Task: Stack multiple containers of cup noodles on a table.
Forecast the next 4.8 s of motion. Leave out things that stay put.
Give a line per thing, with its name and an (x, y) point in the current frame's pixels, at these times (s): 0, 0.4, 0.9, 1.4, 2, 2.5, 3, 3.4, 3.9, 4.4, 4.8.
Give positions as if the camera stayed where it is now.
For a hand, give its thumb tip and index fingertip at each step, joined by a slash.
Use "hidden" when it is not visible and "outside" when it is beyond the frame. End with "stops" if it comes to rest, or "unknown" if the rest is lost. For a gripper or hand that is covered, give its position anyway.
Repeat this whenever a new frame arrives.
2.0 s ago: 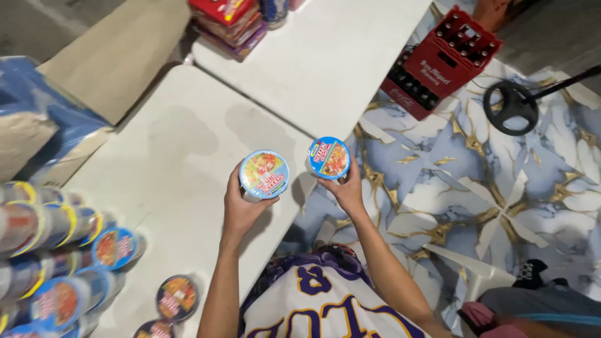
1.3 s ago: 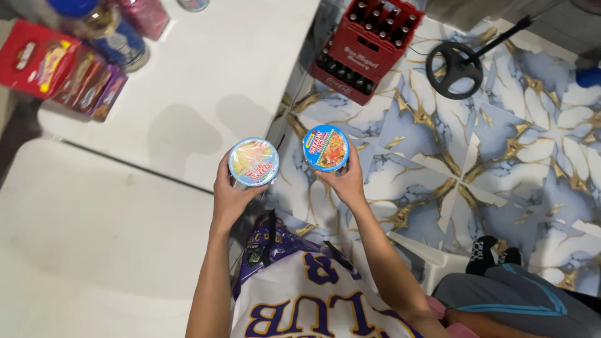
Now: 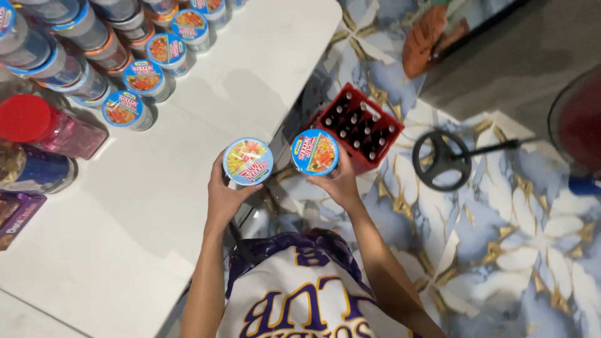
light blue-lidded noodle cup: (248, 162) (252, 127) (228, 72) (213, 33) (205, 11) outside outside stops
blue-lidded seafood noodle cup: (315, 153) (306, 106) (292, 45) (260, 0) outside outside outside outside outside outside hidden
left hand: (261, 186)/(231, 149) (270, 150)/(233, 120) (248, 97)/(210, 69) (236, 57)/(195, 32) (230, 30)/(191, 19) (229, 5)/outside outside outside (215, 1)/outside (165, 159)/(125, 176) (174, 285)/(144, 310)
right hand: (308, 179)/(328, 140) (305, 134)/(316, 94) (293, 76)/(304, 42) (264, 32)/outside outside outside outside outside (228, 12)/(226, 6) (160, 107)/(155, 106) (155, 240)/(149, 239)

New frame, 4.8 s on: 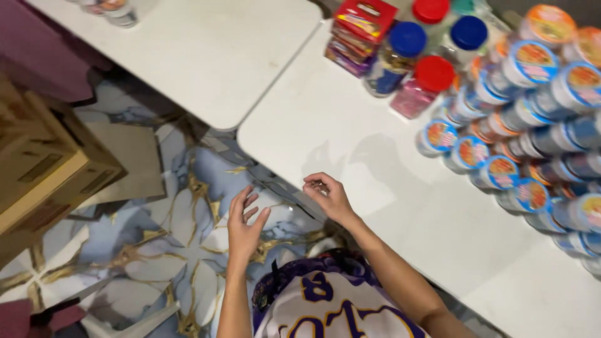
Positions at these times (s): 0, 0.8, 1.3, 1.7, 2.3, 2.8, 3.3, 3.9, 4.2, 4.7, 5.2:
blue-lidded seafood noodle cup: hidden hidden outside outside outside outside outside outside outside (82, 8) (204, 127)
blue-lidded seafood noodle cup: hidden hidden outside outside outside outside outside outside outside (115, 80) (211, 188)
left hand: (268, 210)/(250, 187) (138, 162)/(121, 160) (69, 89)/(55, 90) (32, 40)/(16, 37) outside outside outside outside outside (119, 74)/(161, 47) (209, 158)/(253, 136)
right hand: (306, 189)/(305, 182) (157, 130)/(156, 122) (88, 69)/(86, 60) (65, 31)/(66, 24) (93, 3)/outside outside outside (92, 7)/(137, 6) (106, 24)/(149, 29) (146, 113)/(180, 138) (213, 194)/(248, 228)

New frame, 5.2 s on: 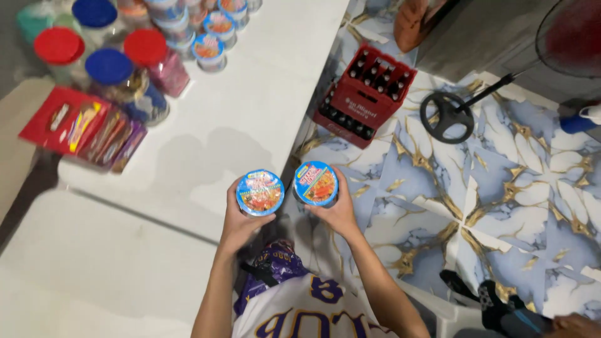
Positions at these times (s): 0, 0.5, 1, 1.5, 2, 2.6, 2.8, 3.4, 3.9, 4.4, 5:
blue-lidded seafood noodle cup: (259, 193) (305, 96) (342, 36) (350, 0) outside outside outside outside outside outside outside
blue-lidded seafood noodle cup: (316, 183) (357, 87) (395, 28) outside outside outside outside outside stops
left hand: (274, 217)/(244, 179) (314, 128)/(287, 97) (349, 66)/(320, 39) (359, 27)/(328, 6) outside outside outside outside outside outside (362, 39)/(346, 35)
right hand: (307, 209)/(334, 168) (343, 123)/(364, 90) (378, 69)/(394, 35) (388, 21)/outside outside outside outside outside outside outside (385, 19)/(377, 5)

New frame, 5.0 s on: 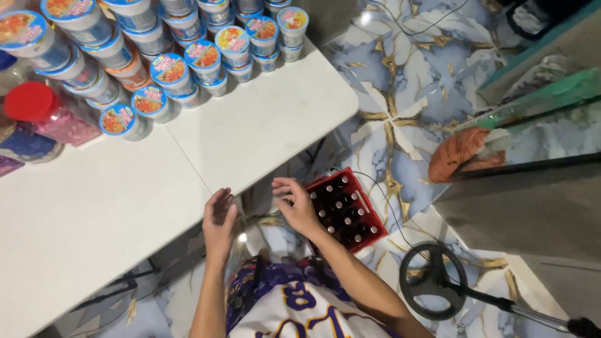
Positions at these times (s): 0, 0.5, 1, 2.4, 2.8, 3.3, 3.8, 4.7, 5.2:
left hand: (234, 207)/(222, 191) (164, 293)/(150, 274) outside outside outside outside outside outside outside
right hand: (278, 199)/(275, 179) (190, 273)/(180, 253) outside outside outside outside outside outside outside

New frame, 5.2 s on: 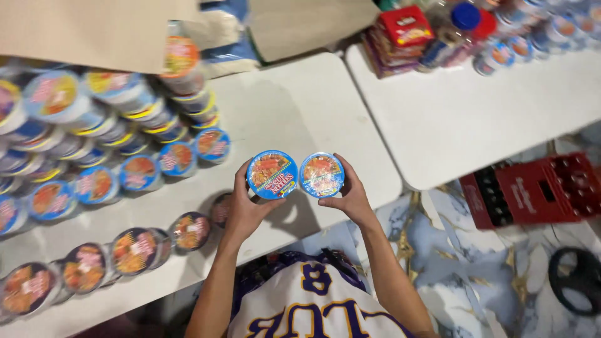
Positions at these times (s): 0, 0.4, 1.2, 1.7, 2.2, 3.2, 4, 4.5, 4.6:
blue-lidded seafood noodle cup: (272, 176) (396, 174) (536, 176) outside outside outside outside (599, 46) (599, 46)
blue-lidded seafood noodle cup: (321, 176) (430, 193) (568, 208) outside outside outside (584, 35) (575, 35) (575, 35)
left hand: (284, 201)/(253, 160) (370, 204)/(356, 159) (482, 202)/(478, 163) (555, 162)/(546, 129) (600, 150)/(587, 119) outside/(583, 75) (572, 88)/(544, 68) (571, 83)/(540, 64) (572, 82)/(541, 63)
right hand: (318, 204)/(335, 155) (395, 220)/(425, 182) (505, 230)/(539, 210) (589, 191)/outside outside outside (549, 59)/(578, 40) (547, 57)/(573, 43) (549, 56)/(573, 42)

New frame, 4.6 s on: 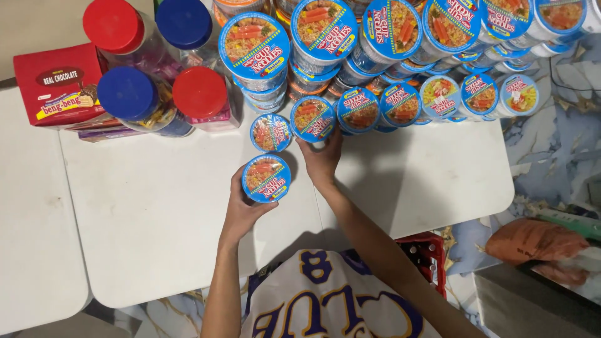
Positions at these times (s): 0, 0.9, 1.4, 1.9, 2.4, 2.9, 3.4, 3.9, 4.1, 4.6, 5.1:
blue-lidded seafood noodle cup: (266, 178) (266, 135) (261, 134) (270, 145) (270, 145) (270, 145) hidden hidden hidden hidden hidden
left hand: (278, 204)/(250, 165) (286, 154)/(248, 123) (281, 156)/(236, 128) (254, 233)/(243, 215) (200, 328)/(183, 311) outside outside outside outside outside outside
right hand: (297, 139)/(335, 118) (289, 173)/(294, 142) (286, 183)/(281, 161) (297, 211)/(292, 201) (252, 285)/(242, 274) outside outside outside outside outside outside

